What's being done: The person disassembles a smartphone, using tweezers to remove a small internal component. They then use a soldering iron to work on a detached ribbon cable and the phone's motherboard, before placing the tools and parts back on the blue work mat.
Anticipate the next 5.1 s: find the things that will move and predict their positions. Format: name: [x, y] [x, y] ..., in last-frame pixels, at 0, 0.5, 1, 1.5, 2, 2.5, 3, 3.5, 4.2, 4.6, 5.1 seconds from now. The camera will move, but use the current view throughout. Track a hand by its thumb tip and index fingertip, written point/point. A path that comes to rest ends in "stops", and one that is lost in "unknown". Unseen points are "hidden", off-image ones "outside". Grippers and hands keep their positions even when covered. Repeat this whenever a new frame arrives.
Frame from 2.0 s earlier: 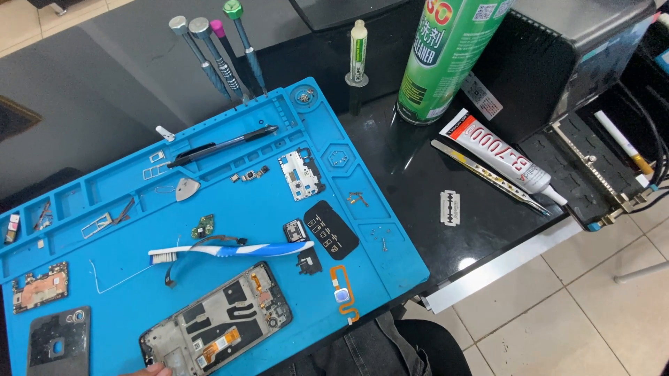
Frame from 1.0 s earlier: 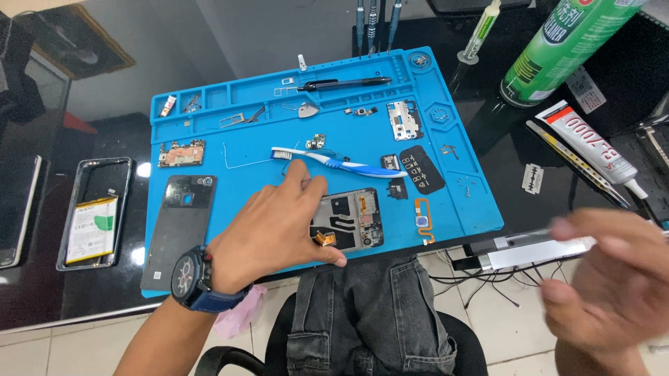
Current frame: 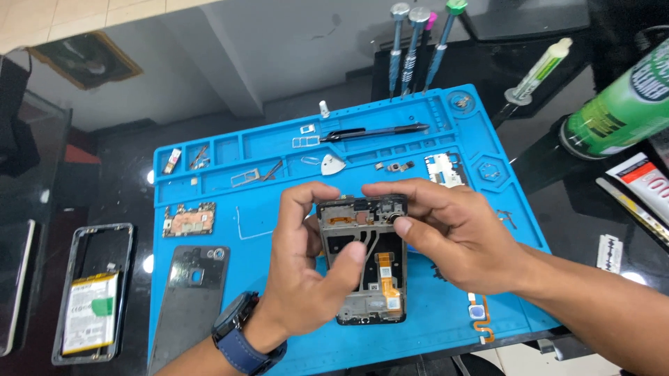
opened smartphone frame: [364, 259] [364, 265] [365, 270] [364, 273] [363, 276] [366, 269] [360, 266] [311, 236] [315, 245] [344, 268] [346, 262]
metal tweezers with yellow markings: [638, 212] [638, 212] [638, 212] [638, 212] [638, 212] [638, 212] [638, 212] [638, 212] [638, 212] [638, 212] [652, 216]
left hand: [362, 245]/[342, 199] [385, 250]/[351, 218] [390, 255]/[354, 228] [388, 249]/[355, 237] [384, 249]/[355, 248] [384, 249]/[358, 236] [377, 254]/[357, 233] [327, 220]/[293, 202] [323, 223]/[287, 200] [364, 263]/[338, 237] [355, 260]/[332, 231]
right hand: [399, 218]/[369, 187] [397, 231]/[371, 206] [400, 245]/[377, 217] [400, 247]/[375, 217] [397, 254]/[374, 217] [405, 235]/[378, 202] [443, 86]/[464, 53] [402, 195]/[405, 192] [450, 132]/[449, 106] [626, 172]/[636, 168] [668, 231]/outside

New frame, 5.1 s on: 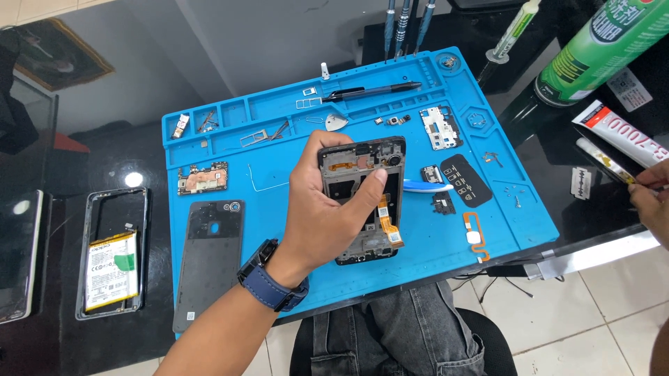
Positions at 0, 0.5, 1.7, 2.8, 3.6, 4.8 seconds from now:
metal tweezers with yellow markings: [617, 169] hidden [481, 169] [479, 182] [489, 184] [489, 162]

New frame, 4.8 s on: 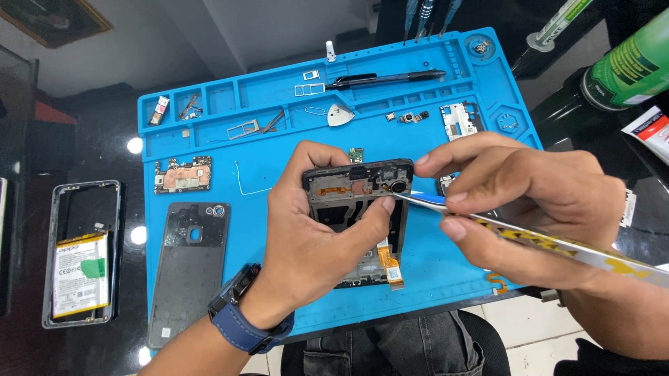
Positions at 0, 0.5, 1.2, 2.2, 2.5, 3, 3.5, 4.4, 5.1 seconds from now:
opened smartphone frame: [358, 222] [358, 224] [359, 224] [360, 227] [360, 225] [360, 226] [360, 231] [359, 238] [346, 241]
metal tweezers with yellow markings: [544, 243] [541, 243] [532, 250] [535, 256] [536, 254] [549, 249] [551, 242] [555, 246] [585, 236]
left hand: [388, 201]/[352, 175] [388, 204]/[352, 177] [396, 205]/[352, 177] [400, 208]/[354, 180] [400, 206]/[354, 178] [401, 209]/[355, 179] [399, 210]/[354, 183] [400, 217]/[354, 187] [385, 243]/[357, 165]
right hand: [443, 225]/[470, 210] [430, 217]/[448, 206] [429, 212]/[451, 213] [430, 217]/[448, 214] [426, 213]/[447, 212] [442, 211]/[471, 216] [438, 199]/[471, 216] [443, 199]/[467, 216] [479, 228]/[491, 209]

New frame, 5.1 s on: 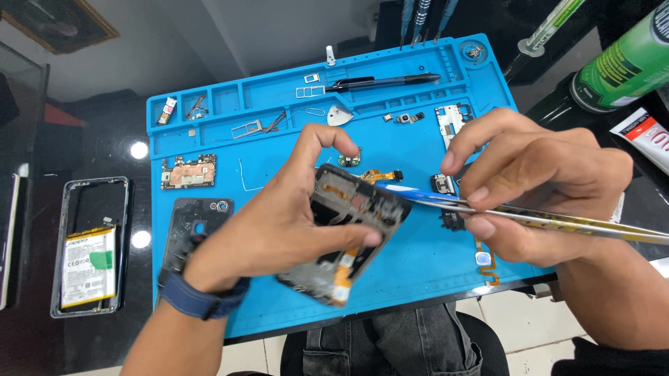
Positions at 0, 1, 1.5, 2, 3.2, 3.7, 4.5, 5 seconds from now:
opened smartphone frame: [343, 235] [343, 264] stops
metal tweezers with yellow markings: [559, 222] outside outside outside [625, 207] [596, 190] [588, 194] [596, 203]
left hand: [378, 232]/[352, 160] outside/[438, 355] outside [301, 374]/outside [262, 368]/[258, 375] outside [364, 346]/[336, 300] [350, 346]/[322, 303]
right hand: [464, 217]/[475, 200] outside outside outside [629, 228]/[636, 219] [598, 208]/[616, 199] [596, 214]/[612, 202] [596, 221]/[652, 204]

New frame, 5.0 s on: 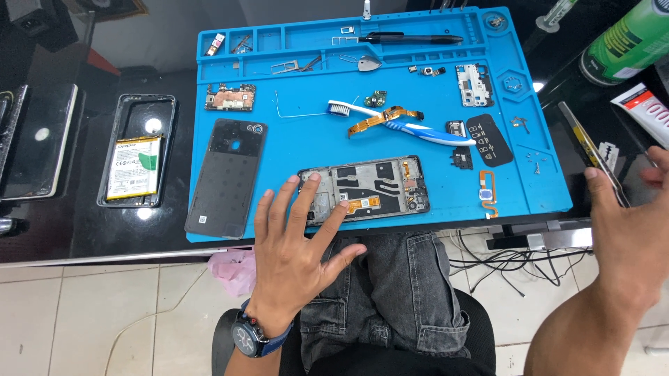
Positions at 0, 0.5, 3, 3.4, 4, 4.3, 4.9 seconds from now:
long orange ribbon cable: [384, 117] [384, 117] [422, 217] [432, 235] [450, 225] [469, 221] [455, 221]
blue and yellow soldering iron: hidden hidden hidden [636, 348] [482, 338] [499, 337] [489, 319]
left hand: [368, 246]/[348, 203] [364, 250]/[347, 204] [433, 243]/[432, 215] [434, 242]/[438, 225] [465, 243]/[467, 235] [470, 244]/[479, 233] [460, 242]/[465, 227]
right hand: [595, 168]/[646, 151] [384, 137]/[376, 103] unknown

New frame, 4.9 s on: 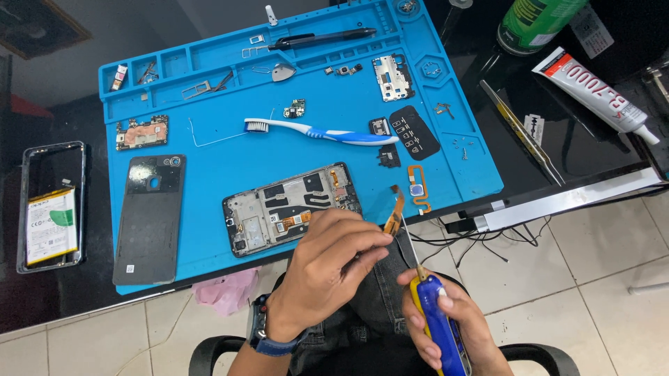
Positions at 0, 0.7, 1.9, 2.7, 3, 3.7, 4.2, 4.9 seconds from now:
long orange ribbon cable: [393, 220] [402, 202] [386, 200] stops
blue and yellow soldering iron: [436, 316] [478, 319] [440, 318] [439, 319] [441, 318] [438, 319] stops
left hand: [386, 249]/[386, 234] [392, 226]/[394, 218] [366, 241]/[376, 220] [368, 245]/[375, 220] stops
right hand: [438, 297]/[399, 283] [490, 303]/[446, 279] [446, 295]/[405, 297] [446, 296]/[406, 299] [446, 293]/[407, 295] [443, 296]/[405, 296] [442, 298]/[402, 299] [443, 302]/[404, 301]

